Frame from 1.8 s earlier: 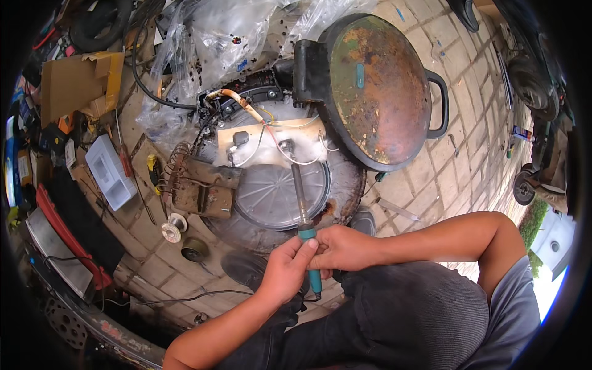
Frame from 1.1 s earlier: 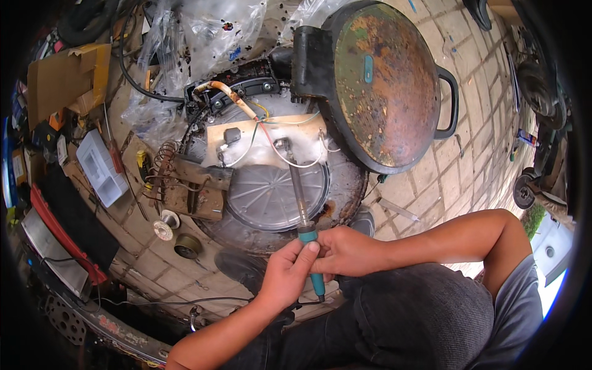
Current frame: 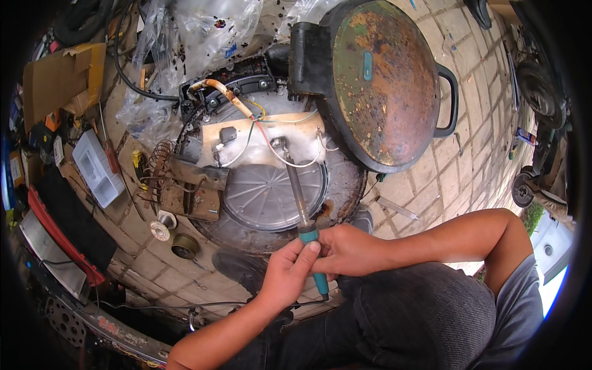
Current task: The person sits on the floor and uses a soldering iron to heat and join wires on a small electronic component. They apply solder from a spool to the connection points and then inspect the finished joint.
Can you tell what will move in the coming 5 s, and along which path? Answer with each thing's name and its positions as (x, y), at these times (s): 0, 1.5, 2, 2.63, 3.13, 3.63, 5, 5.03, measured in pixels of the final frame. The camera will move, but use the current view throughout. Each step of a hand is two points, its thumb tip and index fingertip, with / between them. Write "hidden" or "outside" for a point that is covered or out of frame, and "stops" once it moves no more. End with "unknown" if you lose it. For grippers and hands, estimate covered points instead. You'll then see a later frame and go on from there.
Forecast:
soldering iron with teal handle: (306, 225) (308, 222) (307, 222) (306, 220) (312, 245) (221, 301) (185, 292) (185, 292)
left hand: (314, 245)/(324, 242) (317, 241)/(329, 239) (316, 241)/(328, 238) (316, 240)/(326, 239) (319, 265)/(321, 257) (232, 320)/(215, 316) (190, 304)/(187, 307) (190, 303)/(187, 306)
right hand: (307, 269)/(313, 262) (310, 262)/(319, 256) (310, 262)/(317, 256) (309, 263)/(314, 255) (315, 285)/(314, 284) (323, 293)/(314, 280) (406, 170)/(410, 151) (406, 171)/(409, 151)

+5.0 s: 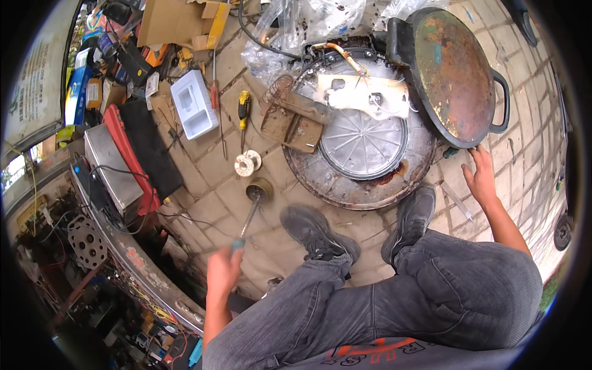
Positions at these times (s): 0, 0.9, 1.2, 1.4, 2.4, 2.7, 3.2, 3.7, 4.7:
soldering iron with teal handle: (240, 239) (237, 233) (233, 252) (232, 253) (241, 229) (237, 239) (199, 249) (316, 182) (333, 159)
white spool of solder wire: (246, 164) (246, 164) (246, 164) (246, 164) (246, 164) (245, 163) (241, 162) (460, 144) (409, 142)
left hand: (241, 250)/(235, 254) (238, 243)/(235, 251) (229, 258)/(236, 264) (225, 260)/(238, 267) (241, 239)/(243, 249) (234, 252)/(237, 263) (200, 262)/(207, 271) (307, 200)/(298, 203) (328, 174)/(322, 179)
right hand: (466, 168)/(470, 149) (463, 170)/(466, 151) (462, 170)/(465, 152) (463, 169)/(465, 152) (361, 226)/(357, 214) (252, 182)/(248, 175) (268, 172)/(267, 148) (445, 155)/(445, 134) (394, 152)/(408, 124)

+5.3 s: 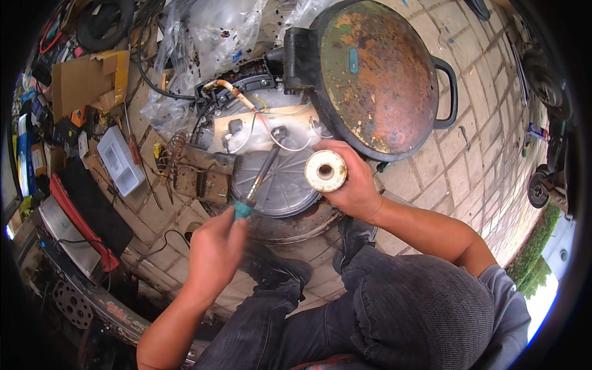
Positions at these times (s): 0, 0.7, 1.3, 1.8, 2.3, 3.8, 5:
left hand: (242, 222)/(236, 208) (250, 227)/(239, 211) stops

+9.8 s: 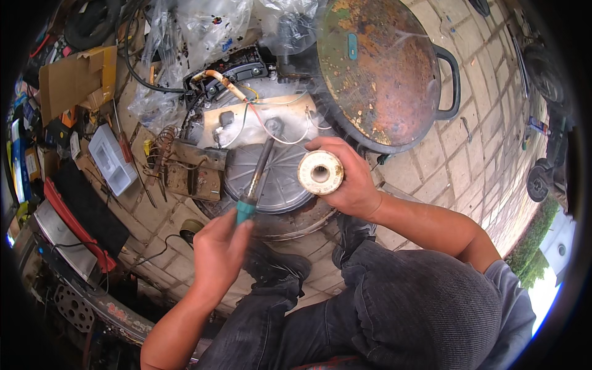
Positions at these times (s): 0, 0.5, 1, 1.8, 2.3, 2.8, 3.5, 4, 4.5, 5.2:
white spool of solder wire: (318, 169) (315, 166) (313, 165) (313, 166) (319, 186) (326, 203) stops

